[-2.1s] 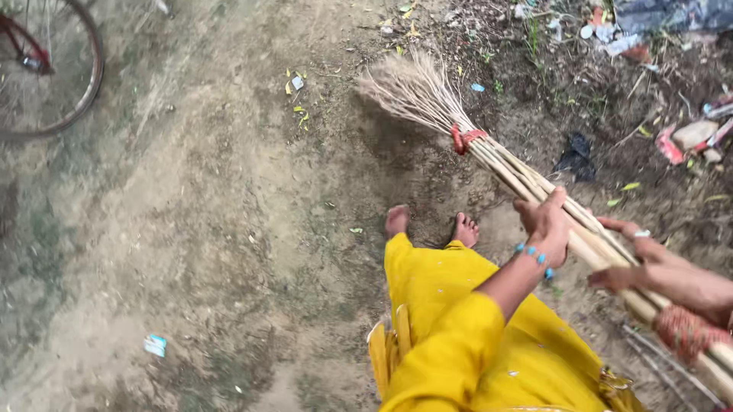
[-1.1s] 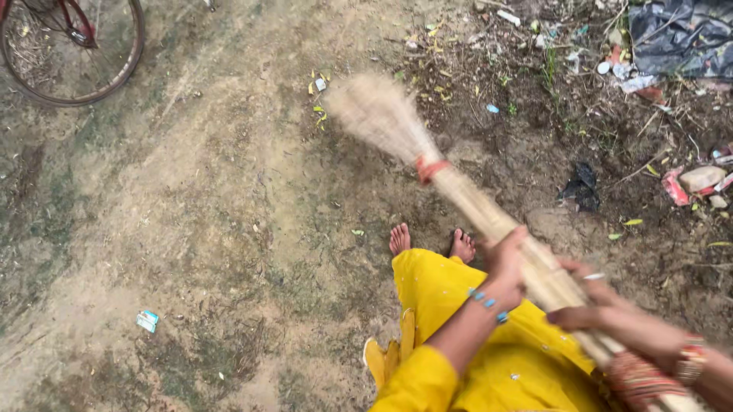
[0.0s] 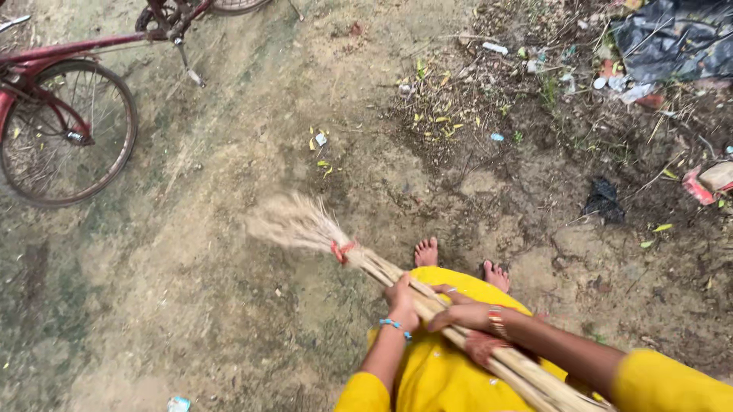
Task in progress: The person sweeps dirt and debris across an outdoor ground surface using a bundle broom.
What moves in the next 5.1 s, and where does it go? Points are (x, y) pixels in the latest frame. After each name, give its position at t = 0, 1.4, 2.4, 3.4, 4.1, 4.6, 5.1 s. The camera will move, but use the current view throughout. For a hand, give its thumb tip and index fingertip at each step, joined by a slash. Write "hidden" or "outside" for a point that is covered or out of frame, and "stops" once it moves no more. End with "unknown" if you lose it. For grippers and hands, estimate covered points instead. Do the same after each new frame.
bundle twig broom with red ties: (403, 284) (437, 197) (414, 124) (297, 102) (316, 121) (333, 236) (289, 112)
left hand: (418, 272)/(423, 276) (455, 202)/(429, 193) (430, 126)/(413, 129) (313, 108)/(312, 114) (329, 146)/(325, 134) (312, 262)/(330, 238) (291, 133)/(298, 129)
right hand: (436, 327)/(437, 292) (450, 255)/(464, 225) (424, 162)/(442, 151) (278, 117)/(304, 112) (262, 148)/(303, 154) (244, 255)/(283, 266) (228, 126)/(266, 150)

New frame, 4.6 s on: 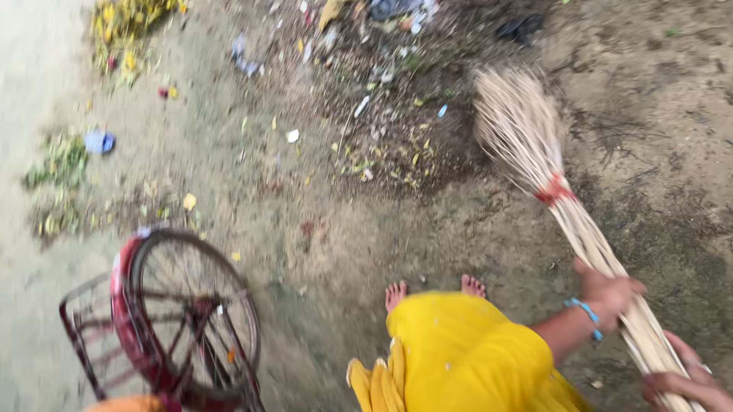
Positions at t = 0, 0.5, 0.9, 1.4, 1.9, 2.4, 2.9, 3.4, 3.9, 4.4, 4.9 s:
bundle twig broom with red ties: (596, 252) (431, 276) (437, 273) (429, 300) (468, 295) (387, 288) (451, 327) (392, 291) (364, 257) (379, 243) (307, 225)
left hand: (634, 283)/(589, 261) (454, 280)/(446, 274) (463, 280)/(450, 276) (449, 302)/(442, 297) (482, 303)/(477, 296) (407, 285)/(393, 279) (460, 324)/(457, 315) (403, 288)/(396, 279) (383, 262)/(384, 261) (394, 255)/(382, 251) (323, 221)/(323, 227)
right hand: (636, 367)/(642, 324) (451, 344)/(472, 313) (447, 363)/(474, 326) (431, 368)/(446, 359) (463, 398)/(460, 384) (387, 356)/(407, 337) (430, 398)/(446, 382) (382, 369)/(408, 347) (341, 335)/(376, 303) (343, 346)/(388, 314) (288, 296)/(323, 267)

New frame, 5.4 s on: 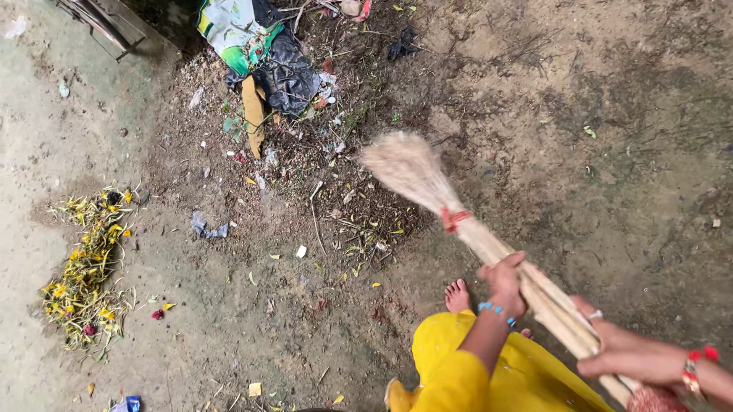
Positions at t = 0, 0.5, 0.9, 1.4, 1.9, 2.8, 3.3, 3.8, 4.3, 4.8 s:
bundle twig broom with red ties: (508, 263) (456, 318) (546, 302) (486, 330) (527, 345) (552, 291) (464, 323) (545, 273) (454, 312) (535, 254)
left hand: (516, 256)/(504, 261) (453, 298)/(452, 298) (545, 293)/(533, 294) (481, 315)/(470, 317) (519, 329)/(517, 330) (545, 285)/(524, 277) (454, 301)/(453, 302) (545, 265)/(537, 264) (446, 295)/(454, 297) (536, 239)/(531, 240)
right hand: (576, 368)/(568, 300) (531, 403)/(511, 336) outside/(622, 361) outside/(546, 366) outside/(582, 403) (602, 391)/(599, 358) (529, 402)/(506, 340) (563, 345)/(563, 296) (492, 381)/(482, 307) (547, 322)/(554, 262)

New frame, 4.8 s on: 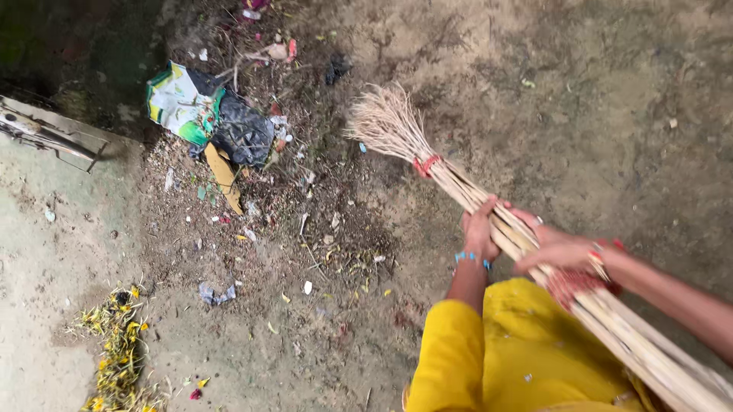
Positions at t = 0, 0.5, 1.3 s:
bundle twig broom with red ties: (490, 213) (443, 254) (411, 305)
left hand: (489, 199)/(488, 201) (434, 244)/(440, 241) (402, 294)/(416, 288)
right hand: (513, 270)/(505, 214) (483, 305)/(454, 244) (449, 342)/(421, 289)

